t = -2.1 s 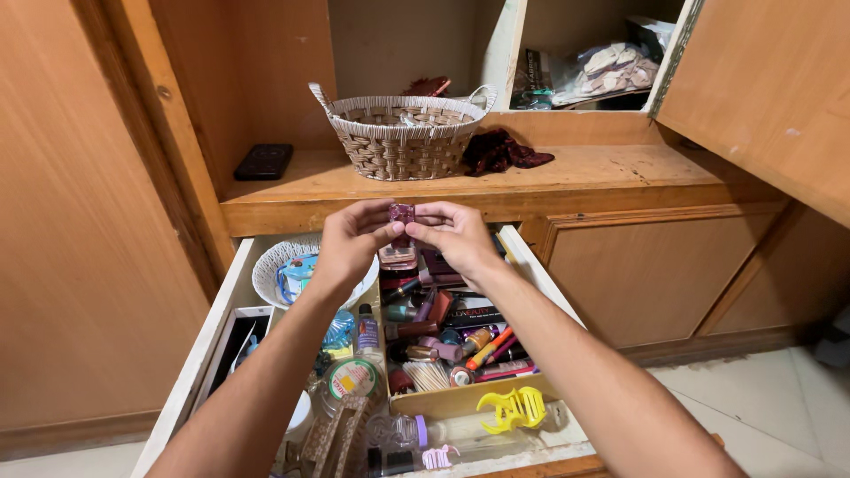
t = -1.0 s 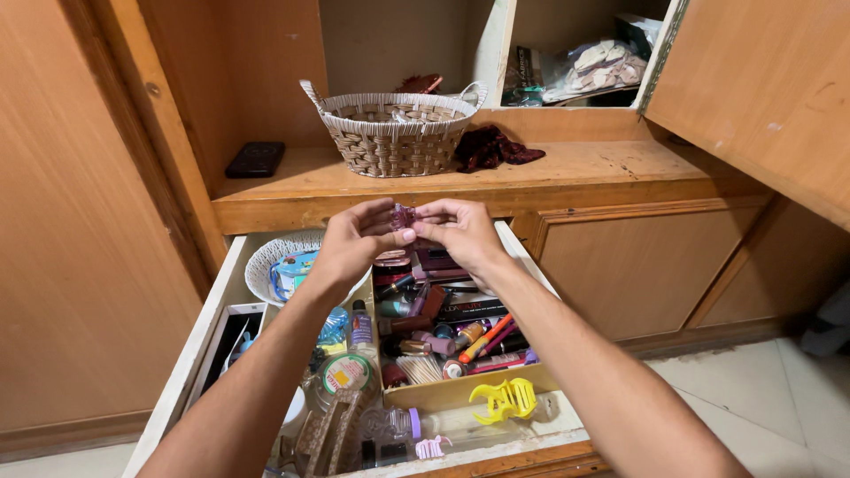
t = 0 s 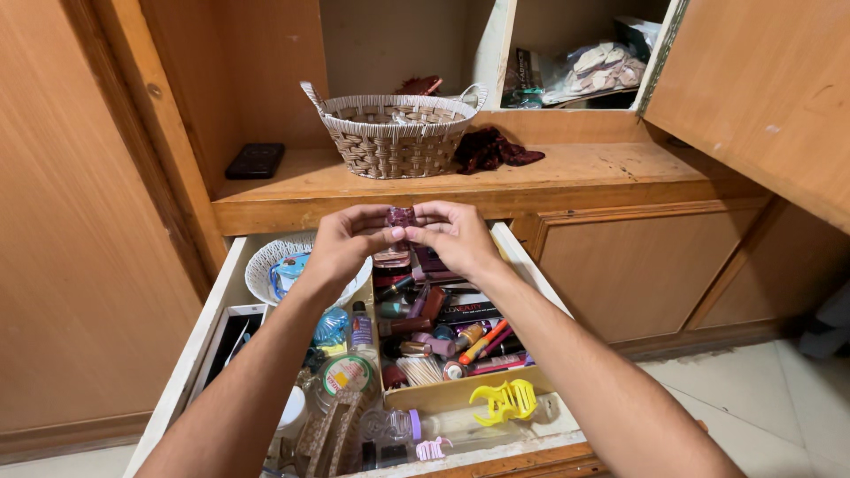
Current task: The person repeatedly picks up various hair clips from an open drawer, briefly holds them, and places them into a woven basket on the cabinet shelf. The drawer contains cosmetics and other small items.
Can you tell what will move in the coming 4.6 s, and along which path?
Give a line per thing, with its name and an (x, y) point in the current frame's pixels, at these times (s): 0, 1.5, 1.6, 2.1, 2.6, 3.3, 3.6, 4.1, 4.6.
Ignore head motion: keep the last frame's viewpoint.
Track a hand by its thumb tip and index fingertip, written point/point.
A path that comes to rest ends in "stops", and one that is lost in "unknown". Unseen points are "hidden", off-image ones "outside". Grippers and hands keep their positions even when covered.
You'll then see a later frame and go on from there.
translucent maroon hair clip: (401, 218) (404, 218) (403, 217) (414, 223) (413, 221) (410, 213) (409, 209) (408, 134) (402, 80)
left hand: (399, 235)/(395, 212) (407, 239)/(397, 208) (407, 237)/(398, 207) (406, 231)/(409, 215) (406, 222)/(402, 217) (402, 217)/(394, 206) (408, 197)/(399, 187) (391, 127)/(381, 127) (393, 79)/(379, 72)
right hand: (407, 231)/(407, 213) (417, 226)/(412, 217) (418, 224)/(411, 213) (423, 224)/(412, 219) (433, 201)/(422, 205) (434, 189)/(422, 188) (422, 189)/(416, 185) (423, 118)/(428, 128) (419, 79)/(433, 72)

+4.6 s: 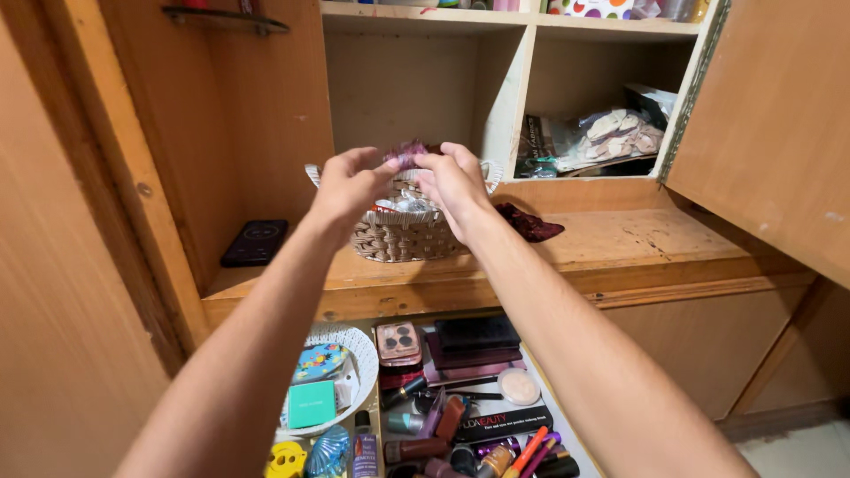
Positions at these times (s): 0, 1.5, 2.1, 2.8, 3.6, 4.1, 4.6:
small purple flower hair clip: outside outside outside (432, 317) (396, 313) (400, 316) (405, 321)
left hand: (396, 158)/(381, 148) (473, 386)/(470, 381) (462, 391)/(460, 385) (423, 330)/(425, 307) (387, 321)/(391, 295) (390, 325)/(393, 299) (395, 330)/(398, 303)
right hand: (425, 156)/(440, 145) (555, 472)/(536, 453) outside/(529, 454) (459, 335)/(457, 291) (406, 327)/(406, 290) (412, 335)/(413, 319) (420, 335)/(420, 329)

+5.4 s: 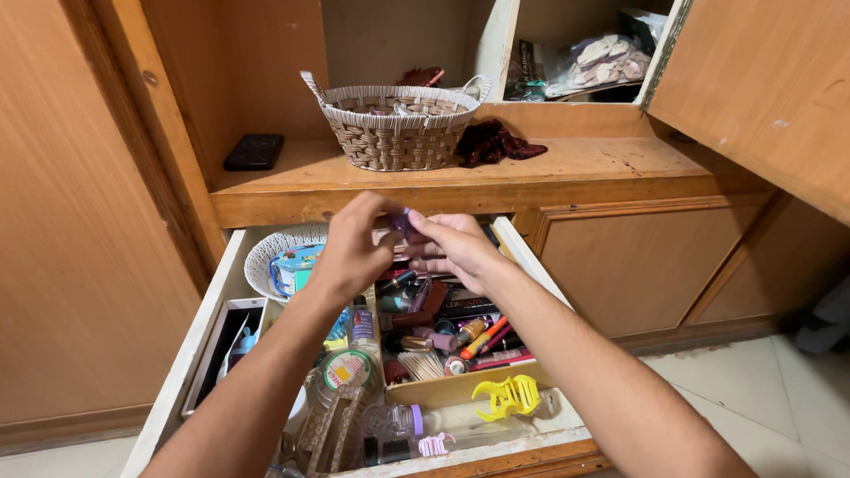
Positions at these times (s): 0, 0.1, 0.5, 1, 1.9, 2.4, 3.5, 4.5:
small purple flower hair clip: (401, 222) (400, 219) (398, 217) (400, 213) (399, 215) (400, 202) (405, 151) (384, 115)
left hand: (396, 234)/(399, 211) (393, 227)/(390, 197) (400, 224)/(400, 204) (403, 224)/(403, 201) (408, 229)/(401, 202) (396, 219)/(394, 201) (398, 152)/(394, 142) (385, 76)/(367, 62)
right hand: (416, 213)/(407, 232) (416, 220)/(407, 232) (413, 225)/(409, 223) (414, 222)/(410, 215) (420, 218)/(411, 216) (417, 208)/(411, 203) (421, 152)/(415, 155) (420, 52)/(438, 64)

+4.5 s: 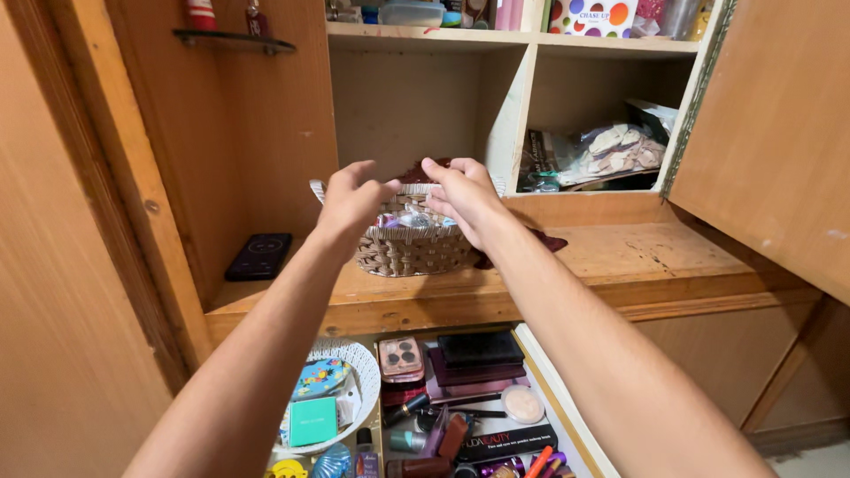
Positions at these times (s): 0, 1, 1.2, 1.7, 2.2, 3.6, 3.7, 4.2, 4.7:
yellow flower claw clip: outside outside outside outside outside outside outside (477, 436) (422, 349)
left hand: (392, 186)/(373, 168) (416, 312)/(419, 298) (433, 353)/(431, 349) (452, 472)/(446, 461) outside/(441, 472) (457, 472)/(457, 456) (471, 458)/(465, 459) (470, 454)/(462, 424) (414, 360)/(401, 324)
right hand: (429, 160)/(447, 166) (430, 299)/(425, 285) (447, 357)/(439, 342) outside/(474, 461) outside outside outside/(507, 472) (478, 394)/(487, 373) (438, 379)/(438, 343)

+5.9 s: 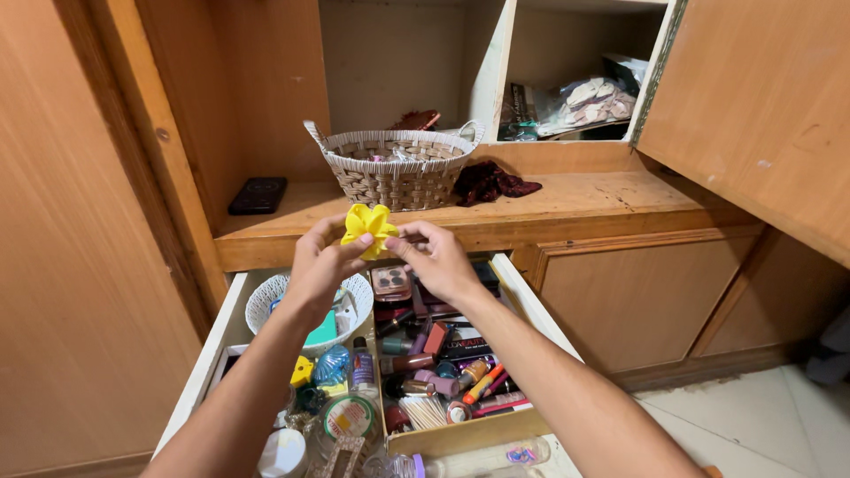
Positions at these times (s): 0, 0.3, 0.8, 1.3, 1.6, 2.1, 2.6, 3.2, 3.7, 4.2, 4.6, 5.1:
yellow flower claw clip: (369, 228) (385, 235) (385, 235) (382, 234) (384, 233) (388, 234) (390, 232) (385, 233) (389, 233) (392, 220) (396, 226) (393, 213)
left hand: (367, 238)/(361, 217) (395, 252)/(394, 235) (388, 247)/(382, 231) (382, 245)/(372, 223) (384, 248)/(375, 221) (396, 259)/(391, 232) (398, 257)/(389, 230) (382, 239)/(371, 224) (387, 245)/(377, 218) (394, 246)/(374, 210) (406, 250)/(380, 220) (393, 233)/(395, 228)
right hand: (391, 244)/(392, 236) (411, 239)/(411, 244) (411, 241)/(409, 246) (404, 248)/(397, 242) (407, 254)/(404, 237) (411, 248)/(410, 250) (413, 245)/(411, 247) (410, 245)/(403, 251) (401, 254)/(398, 246) (416, 244)/(413, 245) (413, 239)/(414, 247) (411, 237)/(404, 236)

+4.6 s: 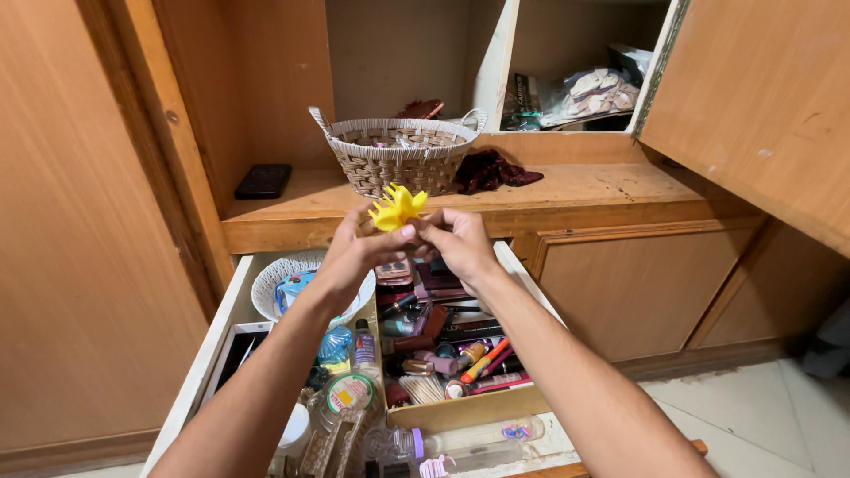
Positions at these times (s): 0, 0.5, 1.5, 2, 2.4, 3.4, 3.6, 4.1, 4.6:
yellow flower claw clip: (397, 208) (395, 196) (401, 211) (406, 206) (397, 150) (418, 139) stops
left hand: (406, 230)/(382, 203) (394, 214)/(396, 211) (384, 217)/(392, 215) (382, 201)/(384, 200) (374, 162)/(375, 143) (384, 110)/(378, 94) (367, 116)/(374, 98) (364, 138)/(373, 125) (389, 223)/(396, 219)
right hand: (413, 221)/(414, 229) (412, 219)/(405, 218) (422, 221)/(411, 211) (420, 220)/(417, 189) (413, 162)/(414, 135) (434, 117)/(458, 103) (440, 116)/(452, 103) (429, 134)/(426, 121) (401, 222)/(393, 210)

